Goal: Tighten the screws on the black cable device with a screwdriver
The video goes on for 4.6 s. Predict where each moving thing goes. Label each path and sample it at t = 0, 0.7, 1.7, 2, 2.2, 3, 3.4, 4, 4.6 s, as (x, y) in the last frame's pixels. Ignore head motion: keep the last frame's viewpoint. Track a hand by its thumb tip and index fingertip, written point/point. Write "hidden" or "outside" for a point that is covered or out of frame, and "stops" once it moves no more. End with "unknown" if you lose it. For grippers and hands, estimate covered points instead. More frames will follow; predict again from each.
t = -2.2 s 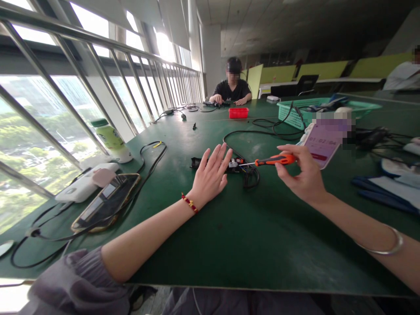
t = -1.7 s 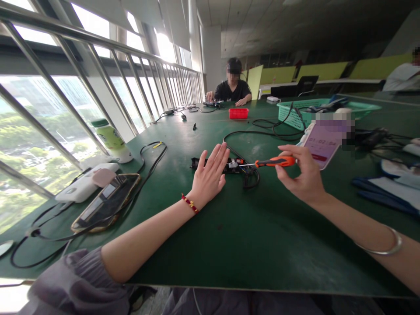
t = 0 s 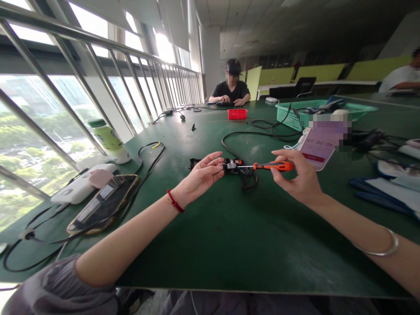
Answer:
orange and black screwdriver: (263, 166) (263, 166) (264, 170) (264, 174) (264, 175) (264, 173) (263, 169) (263, 166) (262, 157)
left hand: (222, 169)/(221, 155) (230, 174)/(217, 168) (224, 182)/(223, 173) (220, 178)/(216, 173) (216, 178)/(214, 178) (217, 179)/(217, 183) (218, 181)/(219, 182) (221, 185)/(228, 176) (221, 185)/(227, 177)
right hand: (273, 170)/(272, 156) (270, 171)/(272, 156) (270, 173)/(271, 162) (268, 175)/(268, 174) (268, 174)/(268, 175) (268, 172)/(270, 166) (270, 172)/(271, 160) (266, 170)/(266, 159) (270, 154)/(267, 146)

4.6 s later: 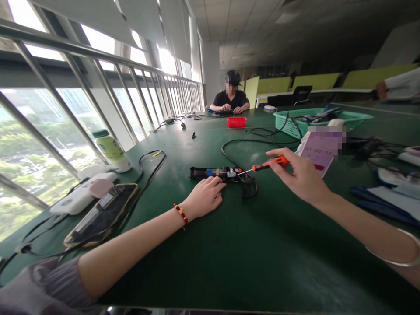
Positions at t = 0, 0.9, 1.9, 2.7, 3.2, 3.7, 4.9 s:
orange and black screwdriver: (261, 166) (252, 152) (253, 163) (266, 176) (267, 180) (266, 183) (265, 183)
left hand: (221, 194)/(227, 186) (220, 164)/(217, 159) (227, 161)/(220, 168) (227, 166)/(222, 172) stops
right hand: (269, 164)/(266, 156) (252, 148)/(246, 145) (255, 154)/(266, 164) (283, 164)/(272, 165) (280, 176)/(268, 174) (275, 180)/(272, 177) (274, 184)/(270, 178)

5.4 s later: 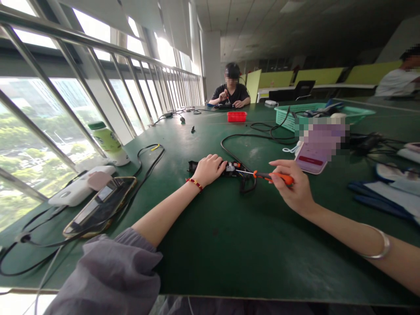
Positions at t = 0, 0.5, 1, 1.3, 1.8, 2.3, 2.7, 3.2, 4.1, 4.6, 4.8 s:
right hand: (271, 176)/(269, 169) (269, 181)/(273, 164) (280, 171)/(272, 161) (277, 173)/(273, 170) (275, 175)/(273, 169) (277, 174)/(279, 159) (275, 175)/(274, 163) (272, 175)/(270, 167) (273, 172)/(261, 174) (272, 169)/(282, 189) (268, 178)/(274, 191)

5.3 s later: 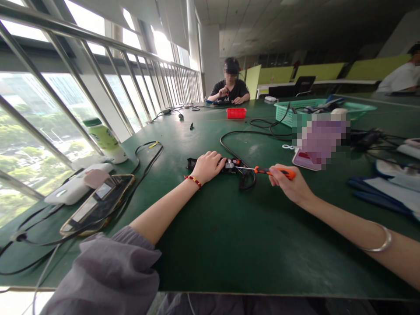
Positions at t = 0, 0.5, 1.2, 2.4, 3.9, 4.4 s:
left hand: (226, 159)/(220, 164) (226, 159)/(220, 164) (226, 159)/(220, 164) (226, 159)/(220, 164) (231, 165)/(240, 159) (261, 196)/(259, 193)
right hand: (268, 169)/(277, 186) (266, 172)/(270, 168) (274, 164)/(277, 158) (276, 163)/(277, 160) (277, 161)/(271, 167) (274, 163)/(273, 161)

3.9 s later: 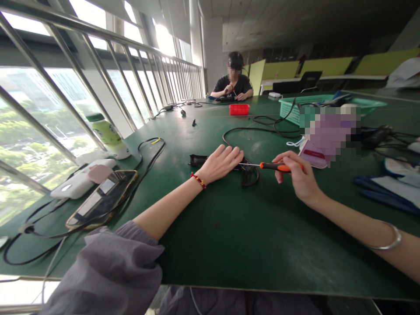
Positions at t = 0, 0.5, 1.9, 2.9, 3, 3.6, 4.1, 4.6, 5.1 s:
orange and black screwdriver: (269, 166) (270, 164) (270, 165) (270, 165) (271, 165) (270, 166) (269, 165) (264, 174) (255, 200)
left hand: (234, 161)/(243, 156) (264, 193)/(262, 190) (258, 186)/(259, 184) (258, 185)/(262, 182) (258, 185)/(263, 181) (260, 188)/(259, 184) (222, 148)/(217, 155) (218, 151)/(213, 156) (215, 156)/(215, 160)
right hand: (282, 158)/(276, 164) (279, 160)/(278, 158) (278, 162)/(275, 163) (279, 162)/(275, 163) (279, 162)/(275, 163) (274, 163)/(276, 161) (275, 163)/(276, 163) (267, 180)/(269, 177) (259, 211)/(255, 214)

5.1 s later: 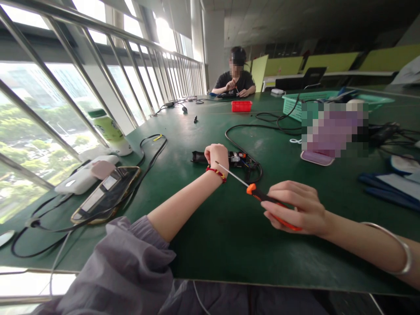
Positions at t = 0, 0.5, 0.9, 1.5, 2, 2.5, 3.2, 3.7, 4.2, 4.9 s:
orange and black screwdriver: (259, 195) (243, 196) (242, 201) (242, 215) (260, 213) (279, 167) (269, 163) (271, 162) stops
left hand: (217, 152)/(218, 156) (221, 154)/(218, 156) (219, 154)/(218, 158) (218, 155)/(219, 159) (218, 155)/(219, 158) (221, 159)/(219, 158) (226, 160)/(220, 158) (225, 161)/(220, 157) (225, 158)/(220, 156) (224, 152)/(220, 151)
right hand: (263, 206)/(259, 209) (261, 207)/(247, 206) (258, 215)/(245, 212) (263, 231)/(246, 229) (272, 230)/(262, 226) (286, 165)/(282, 169) (277, 159)/(272, 164) (278, 157)/(274, 162) (279, 157)/(274, 162) (283, 159)/(284, 152)

